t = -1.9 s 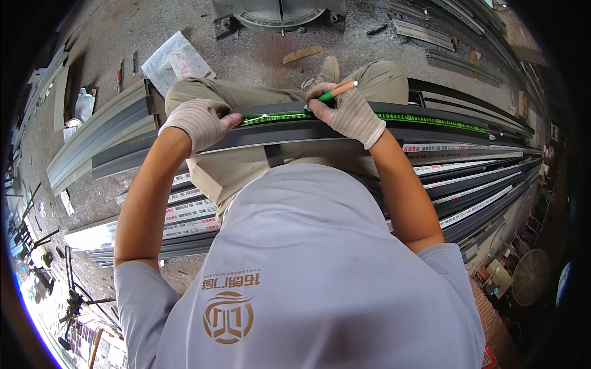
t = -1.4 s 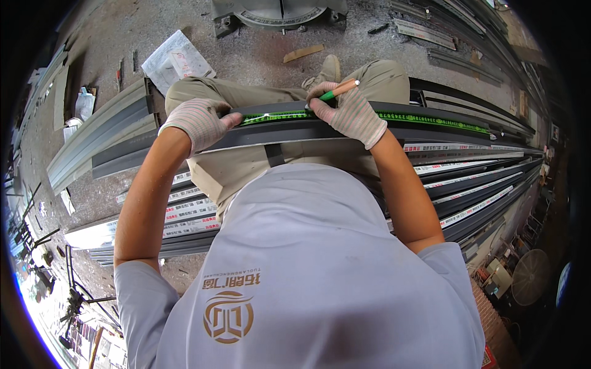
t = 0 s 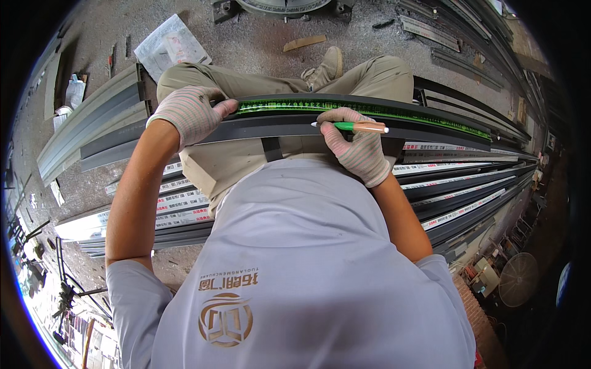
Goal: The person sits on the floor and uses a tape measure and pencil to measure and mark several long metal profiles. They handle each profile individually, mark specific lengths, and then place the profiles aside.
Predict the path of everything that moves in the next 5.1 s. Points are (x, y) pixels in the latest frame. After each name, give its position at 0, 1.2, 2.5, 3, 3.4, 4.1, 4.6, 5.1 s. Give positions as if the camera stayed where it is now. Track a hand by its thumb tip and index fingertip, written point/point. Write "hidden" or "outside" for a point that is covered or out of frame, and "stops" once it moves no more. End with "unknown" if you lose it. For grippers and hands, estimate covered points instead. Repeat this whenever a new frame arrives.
tape measure with green blade: (242, 108) (243, 110) (244, 109) (181, 130) (169, 134) (177, 137) (194, 148) (205, 162)
green and orange pencil: (352, 126) hidden (344, 127) (365, 116) (368, 120) (371, 128) (365, 122) (348, 103)
left hand: (235, 103)/(218, 100) (235, 105)/(218, 100) (235, 105)/(219, 101) (234, 100)/(219, 101) (220, 118)/(216, 102) (205, 121)/(214, 109) (225, 118)/(208, 93) (231, 138)/(212, 97)

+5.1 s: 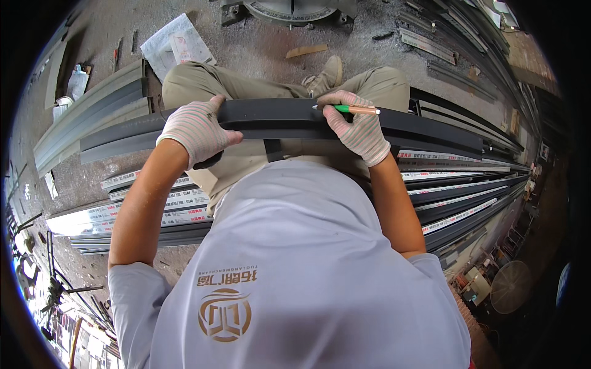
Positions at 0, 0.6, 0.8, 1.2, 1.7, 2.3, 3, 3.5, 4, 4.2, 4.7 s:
dark gray metal profile: (288, 118) (289, 120) (289, 119) (289, 119) (289, 119) (286, 119) (285, 119) (288, 119) (268, 121) (231, 119) (260, 111)
tape measure with green blade: (207, 160) (208, 163) (209, 163) (209, 163) (208, 162) (209, 163) (210, 163) (210, 162) (229, 147) (289, 106) (436, 99)
green and orange pencil: (348, 109) (344, 109) (343, 109) (343, 111) (343, 107) (338, 112) (342, 141) (339, 138) (352, 122) (340, 114) (412, 108)
left hand: (235, 137)/(218, 97) (235, 138)/(217, 99) (238, 138)/(216, 101) (235, 138)/(217, 99) (237, 138)/(216, 101) (237, 138)/(217, 101) (238, 137)/(217, 101) (237, 138)/(217, 97) (264, 119)/(240, 93) (301, 67)/(283, 60) (342, 141)/(344, 81)
right hand: (325, 109)/(323, 103) (322, 110)/(320, 103) (322, 108)/(321, 102) (321, 110)/(320, 105) (321, 109)/(319, 104) (317, 111)/(316, 105) (320, 135)/(319, 130) (319, 133)/(318, 130) (333, 117)/(328, 97) (321, 115)/(316, 85) (443, 94)/(442, 91)

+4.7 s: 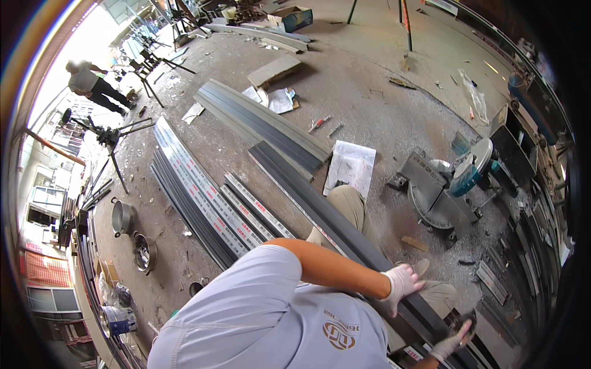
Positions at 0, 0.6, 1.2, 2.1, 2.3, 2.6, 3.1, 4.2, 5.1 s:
dark gray metal profile: (368, 258) (341, 243) (308, 210) (230, 141) (230, 145) (232, 153) (239, 144) (248, 154) (248, 154)
tape measure with green blade: (464, 323) (480, 319) (471, 312) (451, 284) (452, 304) (450, 320) (449, 318) (448, 290) (448, 278)
green and orange pencil: (445, 314) (479, 333) hidden hidden hidden hidden hidden (448, 299) (444, 275)
left hand: (391, 312)/(422, 279) (340, 254)/(362, 236) (302, 214)/(322, 199) (274, 180)/(290, 166) (271, 187)/(289, 175) (283, 197)/(291, 191) (286, 186)/(291, 175) (338, 206)/(326, 189) (346, 215)/(333, 189)
right hand: (471, 320)/(473, 319) (477, 314)/(491, 315) (473, 316)/(475, 308) (460, 290)/(459, 283) (459, 306)/(457, 300) (458, 320)/(455, 316) (459, 317)/(455, 312) (448, 289)/(455, 292) (446, 276)/(455, 276)

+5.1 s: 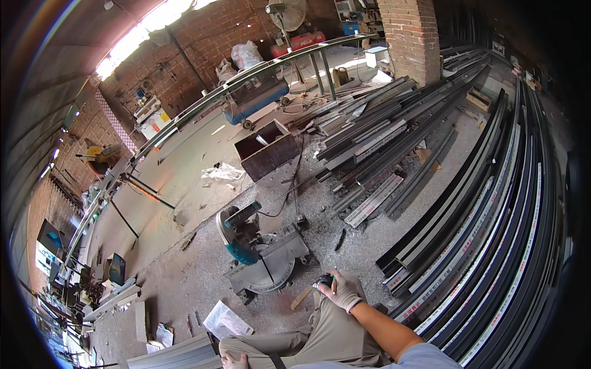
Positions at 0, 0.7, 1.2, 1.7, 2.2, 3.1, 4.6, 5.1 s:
tape measure with green blade: (325, 282) (323, 284) (345, 270) (352, 263) (341, 274) (309, 306) (287, 298) (295, 300)
green and orange pencil: (319, 287) (340, 275) (353, 267) (359, 257) (346, 268) (312, 304) hidden hidden
left hand: (245, 353)/(225, 351) (247, 356)/(226, 355) (222, 363)/(204, 362) outside outside outside (228, 368)/(219, 357) (245, 341)/(234, 327)
right hand: (319, 287)/(328, 272) (320, 287)/(328, 272) (338, 271)/(343, 258) (346, 264)/(352, 250) (333, 276)/(338, 259) (306, 313)/(307, 296) (283, 303)/(282, 299) (290, 300)/(289, 298)

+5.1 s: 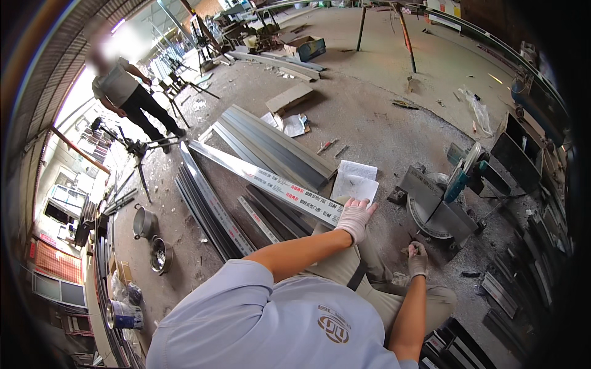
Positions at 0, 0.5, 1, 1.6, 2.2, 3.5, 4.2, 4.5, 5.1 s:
tape measure with green blade: (414, 249) (413, 246) (417, 243) (396, 223) hidden hidden hidden hidden hidden
metal profile with printed white film: (279, 184) (287, 195) (295, 192) (322, 202) (298, 199) (313, 132) (338, 78) (381, 100) (409, 76)
metal profile with printed white film: (274, 193) (283, 204) (290, 201) (317, 213) (292, 214) (301, 150) (318, 92) (411, 107) (424, 74)
left hand: (368, 223)/(379, 205) (294, 192)/(274, 185) (267, 176)/(274, 179) (304, 211)/(313, 210) (258, 196)/(278, 200) (191, 107)/(222, 80) (287, 87)/(329, 75) (365, 117)/(403, 105) (431, 135)/(416, 86)
right hand: (414, 245)/(415, 243) (403, 261)/(410, 253) (415, 252)/(429, 245) (366, 256)/(392, 228) (381, 285)/(408, 251) (396, 234)/(421, 213) (370, 208)/(392, 172) (394, 211)/(418, 179) (457, 169)/(463, 139)

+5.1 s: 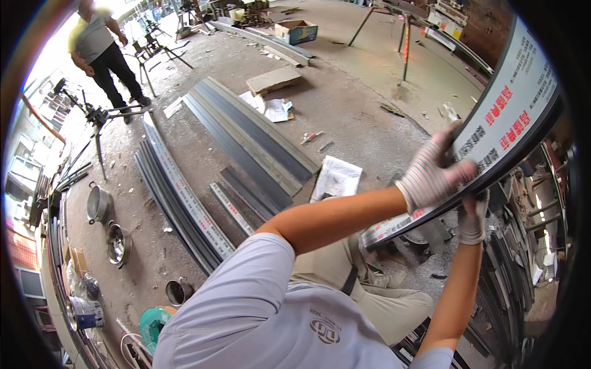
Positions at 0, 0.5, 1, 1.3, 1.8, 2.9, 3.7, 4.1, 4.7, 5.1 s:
metal profile with printed white film: (480, 131) (475, 124) (383, 125) (356, 129) (358, 136) (430, 156) (428, 144) (439, 154) (519, 103) (533, 104)
metal profile with printed white film: (505, 148) (514, 168) (485, 221) (479, 225) (475, 228) (483, 231) (483, 232) (486, 229) (537, 142) (544, 134)
left hand: (476, 181)/(457, 124) (470, 177)/(447, 126) (366, 105)/(399, 94) (315, 104)/(366, 88) (311, 105)/(363, 95) (420, 129)/(456, 125) (420, 135)/(449, 118) (435, 156)/(456, 134) (474, 199)/(476, 150) (482, 211)/(482, 155)
right hand: (469, 199)/(469, 171) (475, 195)/(481, 183) (497, 222)/(499, 210) (498, 228)/(503, 209) (500, 221)/(506, 203) (491, 222)/(504, 213) (503, 222)/(509, 209) (498, 221)/(504, 212) (463, 208)/(484, 183) (476, 209)/(488, 186)

